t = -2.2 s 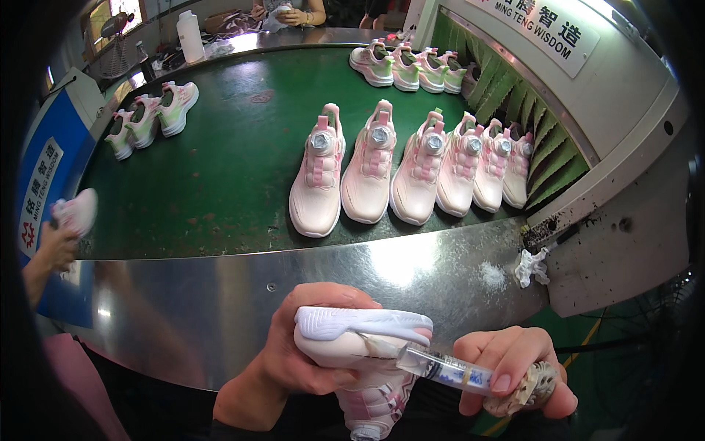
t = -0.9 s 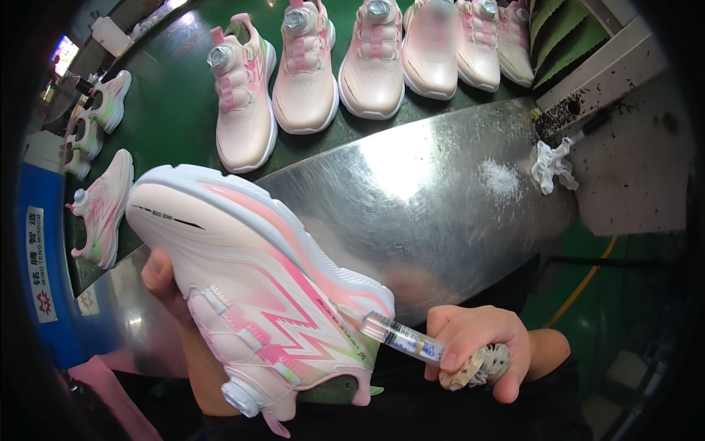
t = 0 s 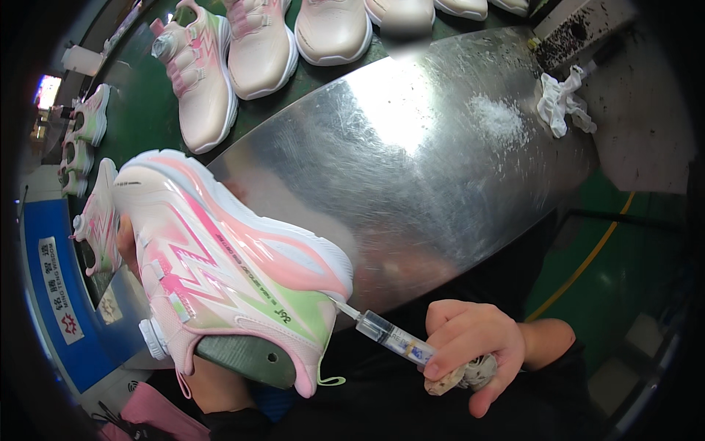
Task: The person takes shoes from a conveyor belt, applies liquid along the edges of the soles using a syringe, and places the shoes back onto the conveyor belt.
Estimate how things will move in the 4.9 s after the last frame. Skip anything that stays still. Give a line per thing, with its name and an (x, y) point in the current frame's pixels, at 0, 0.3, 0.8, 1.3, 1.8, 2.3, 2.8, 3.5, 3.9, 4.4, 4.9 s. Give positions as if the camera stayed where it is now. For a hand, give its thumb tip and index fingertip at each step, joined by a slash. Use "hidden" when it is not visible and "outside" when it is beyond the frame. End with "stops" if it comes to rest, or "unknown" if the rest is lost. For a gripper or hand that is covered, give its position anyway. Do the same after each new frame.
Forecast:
clear syringe with wrapped plunger: (408, 346) (390, 332) (350, 328) (353, 355) (405, 416) (494, 437) (477, 416) (466, 395) (547, 336) (454, 169) (456, 167)
pink and white sneaker: (233, 270) (228, 280) (224, 295) (257, 317) (268, 324) (296, 351) (306, 334) (291, 324) (279, 325) (115, 263) (156, 97)
left hand: (154, 313)/(155, 274) (172, 319)/(153, 285) (183, 345)/(159, 318) (251, 400)/(251, 347) (317, 403)/(337, 347) (385, 382)/(399, 303) (397, 356)/(403, 259) (385, 349)/(425, 304) (349, 395)/(369, 333) (165, 328)/(177, 274) (165, 154)/(178, 150)
right hand: (476, 420)/(425, 376) (449, 412)/(406, 361) (393, 410)/(359, 361) (392, 440)/(358, 390) outside outside outside (442, 426)/(448, 425) (483, 397)/(522, 371) (432, 248)/(448, 194) (433, 252)/(448, 197)

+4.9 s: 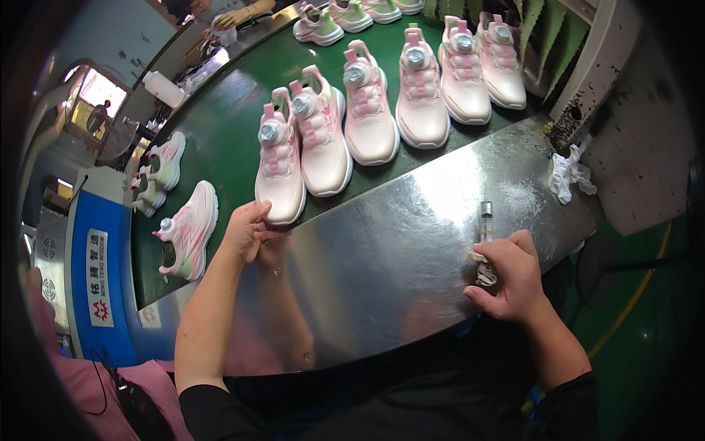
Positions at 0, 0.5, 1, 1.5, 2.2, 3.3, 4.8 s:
clear syringe with wrapped plunger: (486, 232) (525, 245) (544, 226) (544, 233) (550, 270) (413, 365) (432, 317)
pink and white sneaker: (189, 232) (189, 232) (202, 226) (231, 289) (258, 299) (359, 334) (332, 297)
left hand: (266, 202)/(274, 201) (168, 295)/(162, 292) (186, 246)/(172, 232) (218, 329)/(204, 316) (236, 244)/(235, 230) (338, 342)/(322, 268) (278, 282)/(321, 234)
right hand: (470, 289)/(480, 251) (526, 277)/(523, 265) (553, 258)/(551, 254) (550, 264)/(547, 255) (550, 323)/(548, 273) outside/(454, 389) (513, 387)/(452, 334)

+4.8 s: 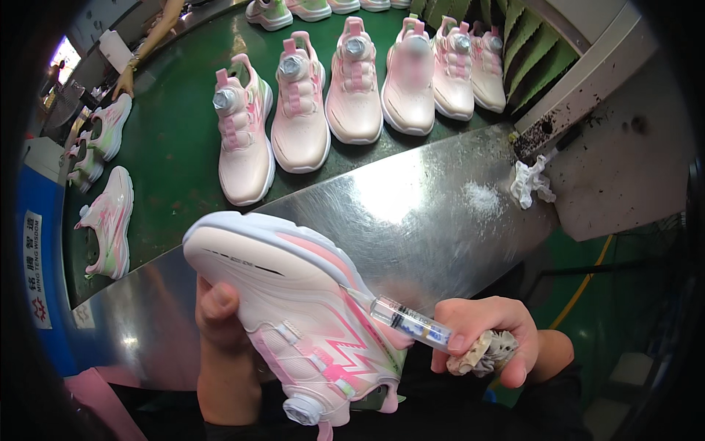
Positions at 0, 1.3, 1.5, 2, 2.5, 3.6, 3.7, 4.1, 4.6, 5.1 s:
clear syringe with wrapped plunger: (421, 329) (440, 366) (439, 364) (412, 356) (402, 370) (518, 414) (519, 411) (506, 407) (484, 399) (540, 337)
pink and white sneaker: (303, 314) (334, 302) (331, 303) (302, 327) (295, 352) (412, 359) (423, 358) (440, 345) (432, 330) (394, 322)
left hand: (224, 291)/(271, 229) (203, 251)/(243, 224) (205, 256)/(242, 227) (225, 365)/(205, 326) (260, 429)/(256, 386) (428, 387)/(434, 331) (432, 383)/(439, 323) (441, 362)/(448, 308) (445, 353)/(462, 317) (426, 386)/(442, 343)
right hand: (519, 391)/(446, 347) (497, 415)/(459, 385) (490, 414)/(456, 382) (447, 413)/(425, 377) (431, 432)/(414, 394) outside/(525, 439) outside/(525, 437) outside/(505, 436) (465, 432)/(475, 422) (501, 389)/(527, 359)

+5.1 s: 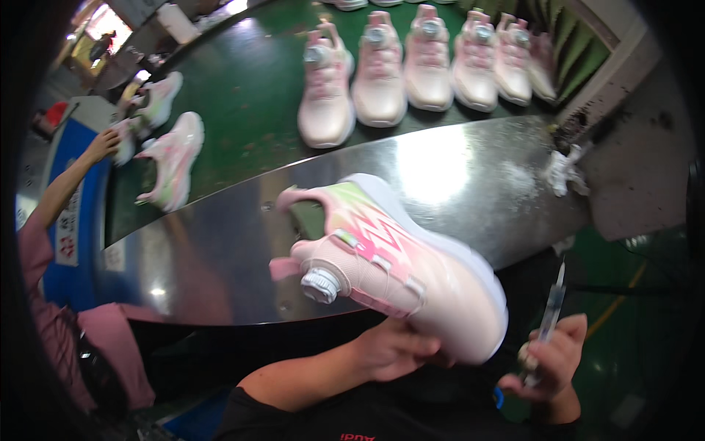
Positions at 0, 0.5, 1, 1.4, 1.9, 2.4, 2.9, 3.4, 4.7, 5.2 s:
clear syringe with wrapped plunger: (546, 326) (474, 202) (473, 205) (480, 203) (480, 206) (503, 214) (529, 223) (516, 227) (346, 276) (398, 261)
pink and white sneaker: (394, 265) (263, 215) (277, 98) (284, 96) stops
pink and white sneaker: (172, 161) (172, 161) (172, 161) (172, 161) (172, 161) (232, 224) (238, 227) (304, 229) (290, 270) (273, 241)
left hand: (419, 352)/(445, 313) (242, 299)/(255, 260) (262, 141)/(266, 142) (162, 211)/(156, 207) (172, 184)/(158, 166) (214, 287)/(191, 239) (214, 164)/(217, 172) (274, 210)/(275, 151) (286, 294)/(284, 212) (250, 248)/(253, 168)
right hand: (497, 379)/(529, 347) (455, 255)/(472, 216) (451, 257)/(466, 219) (457, 256)/(473, 217) (459, 254)/(474, 218) (492, 252)/(500, 215) (534, 253)/(533, 218) (586, 301)/(533, 230) (598, 398)/(399, 299) (544, 340)/(431, 283)

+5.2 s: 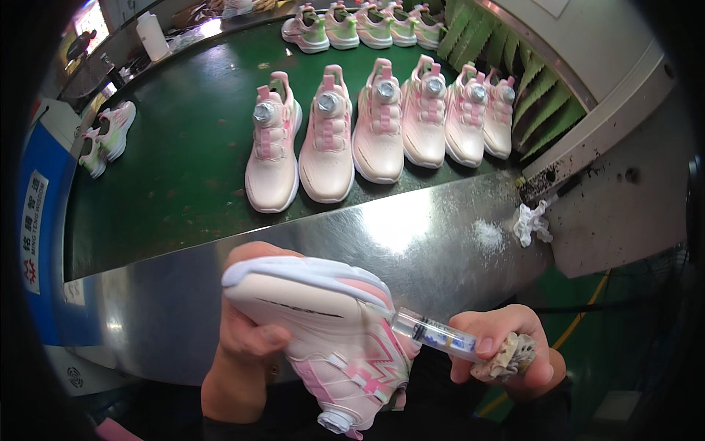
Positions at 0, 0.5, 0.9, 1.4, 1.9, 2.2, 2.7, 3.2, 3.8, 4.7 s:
clear syringe with wrapped plunger: (446, 340) (438, 335) (445, 366) (444, 365) (427, 359) (414, 358) (414, 374) (467, 416) (507, 416) (473, 403)
pink and white sneaker: (331, 336) (330, 308) (309, 311) (313, 306) (271, 324) (267, 330) (315, 353) (364, 347) (387, 349) (388, 314)
left hand: (287, 334)/(270, 243) (245, 265)/(288, 233) (215, 247)/(255, 227) (253, 224)/(291, 217) (196, 308)/(206, 291) (196, 355)/(183, 321) (291, 433)/(290, 386) (382, 424)/(396, 372) (432, 373)/(431, 325) (432, 357)/(447, 332)
right hand: (555, 373)/(475, 352) (506, 385)/(452, 350) (507, 406)/(464, 379) (495, 409)/(460, 380) (457, 411)/(441, 376) (440, 413)/(425, 378) (436, 435)/(425, 396) outside/(480, 437) outside/(512, 439) (460, 431)/(469, 424)

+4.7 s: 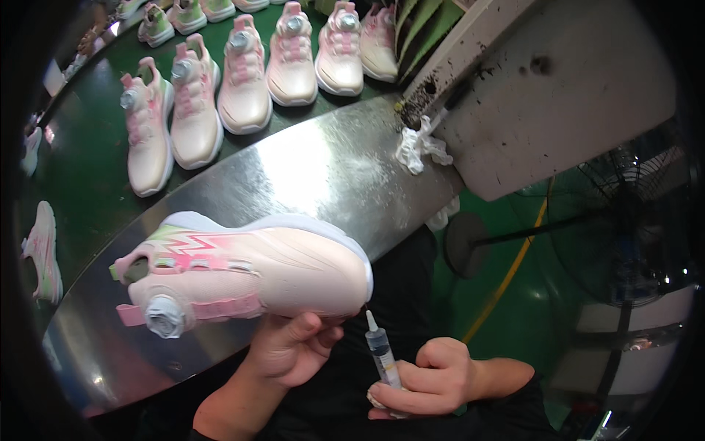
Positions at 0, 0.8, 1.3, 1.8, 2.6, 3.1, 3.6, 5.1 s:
clear syringe with wrapped plunger: (386, 366) (316, 220) (319, 217) (336, 210) (342, 210) (397, 195) (367, 222) (167, 330)
pink and white sneaker: (242, 273) (107, 260) (120, 148) (135, 136) stops
pink and white sneaker: (43, 251) (43, 251) (43, 251) (52, 244) (135, 299) (136, 304) (185, 274) (152, 320)
left hand: (307, 317)/(325, 285) (117, 348)/(122, 311) (105, 203)/(112, 207) (39, 288)/(52, 287) (158, 375)/(178, 378) (80, 256)/(97, 257) (120, 253)/(143, 209) (162, 338)/(130, 251)
right hand: (381, 400)/(383, 393) (309, 278)/(310, 237) (317, 273)/(319, 234) (332, 266)/(334, 225) (338, 261)/(339, 216) (401, 227)/(398, 186) (436, 312)/(380, 233) outside/(199, 378)

